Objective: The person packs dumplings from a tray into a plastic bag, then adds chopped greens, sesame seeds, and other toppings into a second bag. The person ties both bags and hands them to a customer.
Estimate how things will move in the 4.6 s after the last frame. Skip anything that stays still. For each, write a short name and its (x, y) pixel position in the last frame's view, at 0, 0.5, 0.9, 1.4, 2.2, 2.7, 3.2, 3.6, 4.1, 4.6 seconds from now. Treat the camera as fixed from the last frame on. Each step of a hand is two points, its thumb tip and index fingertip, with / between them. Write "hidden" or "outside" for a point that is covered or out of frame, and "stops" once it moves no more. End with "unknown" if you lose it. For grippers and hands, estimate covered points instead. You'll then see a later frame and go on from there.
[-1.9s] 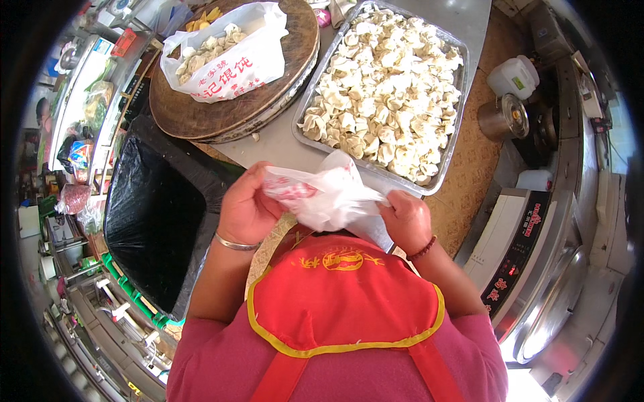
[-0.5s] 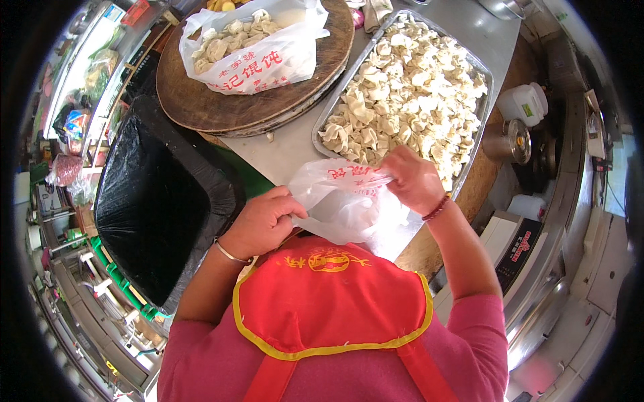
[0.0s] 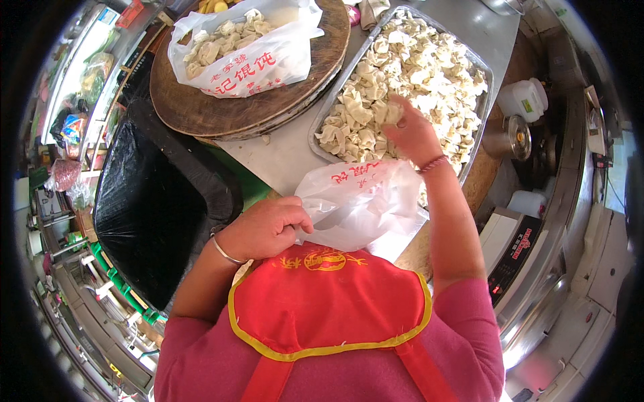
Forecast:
white plastic bag with red print: (359, 203) (351, 202) (351, 207) (358, 203) (343, 207) (342, 211) (344, 204) (347, 208) (348, 211) (350, 204)
handful of dumplings: (393, 114) (407, 145) (333, 207) (334, 213) hidden hidden hidden hidden hidden hidden
handful of dumplings: hidden hidden hidden (424, 78) (338, 140) hidden hidden hidden hidden hidden
handful of dumplings: hidden hidden hidden hidden hidden hidden (369, 116) (335, 141) hidden hidden
left hand: (291, 231)/(305, 231) (292, 219)/(311, 207) (300, 227)/(317, 197) (307, 231)/(326, 204) (302, 228)/(320, 203) (308, 240)/(332, 214) (303, 233)/(328, 208) (304, 234)/(324, 206) (306, 242)/(333, 218) (307, 239)/(334, 220)
right hand: (384, 125)/(394, 112) (390, 163)/(402, 126) (369, 134)/(374, 123) (420, 81)/(430, 71) (344, 149)/(350, 131) (335, 130)/(340, 115) (356, 125)/(360, 108) (347, 146)/(340, 132) (368, 129)/(370, 124) (376, 122)/(376, 103)

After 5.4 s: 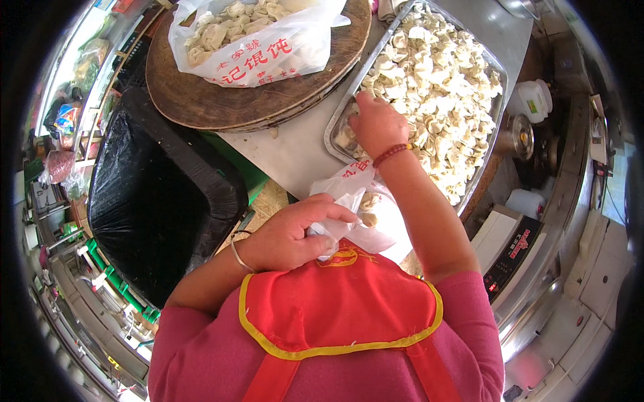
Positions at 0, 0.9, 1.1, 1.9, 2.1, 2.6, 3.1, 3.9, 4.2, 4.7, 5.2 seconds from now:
handful of dumplings: hidden (366, 130) (376, 122) (382, 150) (384, 159) (389, 186) hidden hidden hidden hidden hidden
left hand: (323, 241)/(349, 220) (322, 262)/(350, 247) (320, 257)/(352, 244) (323, 254)/(351, 237) (318, 248)/(351, 235) (314, 229)/(343, 198) (319, 238)/(345, 212) (326, 234)/(356, 212) (317, 234)/(349, 210) (319, 232)/(349, 209) (313, 225)/(342, 199)
right hand: (357, 119)/(363, 105) (371, 136)/(371, 126) (380, 129)/(384, 126) (391, 95)/(396, 86) (396, 99)/(394, 89) (408, 193)/(395, 179) (378, 126)/(384, 113) (412, 96)/(409, 94) (399, 108)/(394, 103) (401, 99)/(398, 96) (415, 101)/(418, 90)

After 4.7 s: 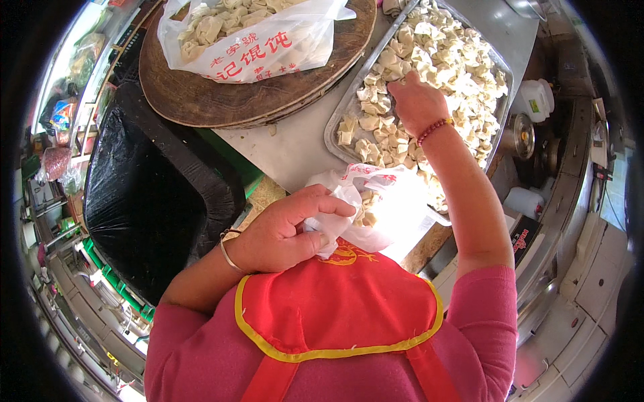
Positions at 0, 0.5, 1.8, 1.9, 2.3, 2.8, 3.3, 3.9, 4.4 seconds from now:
white plastic bag with red print: (366, 207) (365, 207) (371, 199) (370, 198) (370, 194) (374, 194) (370, 201) (369, 191) (372, 190)
handful of dumplings: hidden hidden hidden hidden (431, 94) (410, 128) (381, 174) hidden hidden
left hand: (319, 237)/(351, 214) (312, 231)/(344, 205) (317, 238)/(348, 195) (316, 237)/(348, 195) (318, 233)/(351, 193) (322, 233)/(358, 196) (318, 226)/(345, 171) (316, 228)/(346, 184) (321, 228)/(351, 188)
right hand: (404, 97)/(401, 93) (419, 99)/(423, 88) (408, 80)/(407, 76) (407, 83)/(406, 80) (429, 87)/(427, 83) (416, 90)/(430, 89) (411, 169)/(397, 150) (409, 82)/(418, 71) (421, 63)/(417, 60)

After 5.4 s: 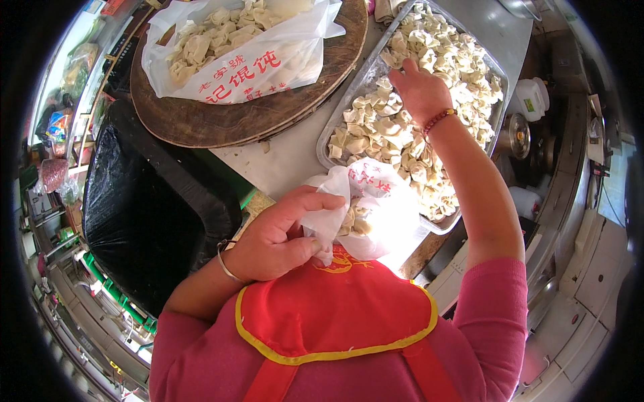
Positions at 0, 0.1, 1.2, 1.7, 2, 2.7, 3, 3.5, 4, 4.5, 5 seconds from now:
white plastic bag with red print: (364, 209) (366, 209) (367, 221) (373, 222) (370, 221) (361, 225) (359, 221) (354, 234) (355, 231) stops
handful of dumplings: hidden hidden hidden hidden hidden hidden hidden (458, 172) (450, 177) (441, 182) (432, 187)
left hand: (318, 245)/(340, 206) (319, 246)/(344, 207) (314, 253)/(338, 208) (320, 257)/(352, 219) (317, 256)/(348, 218) (306, 244)/(330, 196) (292, 245)/(319, 212) (274, 263)/(304, 234) (295, 258)/(323, 219) (292, 256)/(322, 219) (297, 253)/(324, 214)
right hand: (406, 88)/(399, 78) (401, 83)/(396, 73) (388, 135)/(389, 120) (416, 103)/(416, 99) (389, 114)/(395, 100) (406, 193)/(414, 171) (419, 183)/(424, 161) (463, 164)/(454, 155) (399, 189)/(402, 180) (399, 198)/(388, 181) (430, 175)/(429, 167)

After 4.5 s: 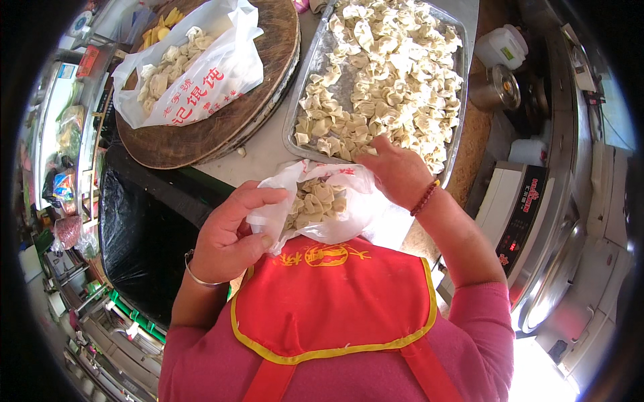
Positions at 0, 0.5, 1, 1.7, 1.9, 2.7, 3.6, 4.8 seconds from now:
white plastic bag with red print: (322, 203) (325, 200) (322, 198) (322, 197) (322, 196) (304, 198) (330, 195) (310, 195)
handful of dumplings: (414, 139) (406, 146) (396, 141) hidden hidden hidden hidden hidden
left hand: (267, 238)/(283, 195) (272, 234)/(284, 190) (274, 227)/(282, 179) (273, 228)/(282, 183) (274, 229)/(283, 184) (271, 224)/(272, 169) (283, 233)/(296, 187) (268, 224)/(271, 171)
right hand: (379, 168)/(364, 155) (400, 136)/(396, 127) (386, 140)/(381, 127) (371, 108)/(364, 109) (366, 125)/(365, 109) (335, 192)/(318, 166) (382, 146)/(378, 134) (341, 173)/(333, 152)

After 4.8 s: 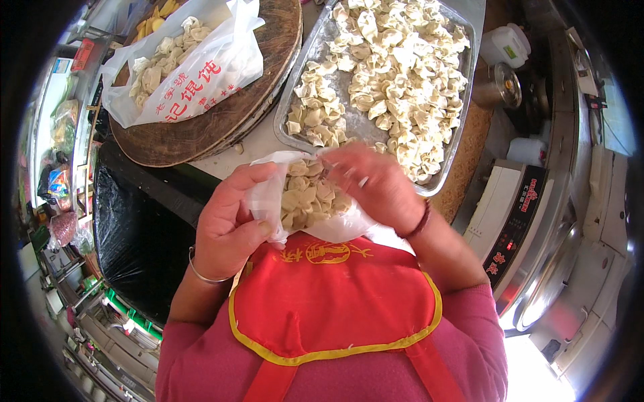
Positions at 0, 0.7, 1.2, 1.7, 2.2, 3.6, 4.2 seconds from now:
white plastic bag with red print: (311, 197) (326, 200) (327, 200) (332, 201) (323, 199) (328, 200) (331, 201)
left hand: (268, 228)/(270, 172) (266, 241)/(285, 195) (271, 242)/(293, 202) (278, 241)/(302, 203) (271, 225)/(282, 168) (268, 228)/(284, 182) (268, 230)/(286, 184)
right hand: (343, 173)/(335, 152) (428, 110)/(421, 103) (405, 153)/(407, 145) (417, 161)/(412, 154) (419, 127)/(419, 116) (391, 171)/(397, 161) (446, 146)/(439, 143)

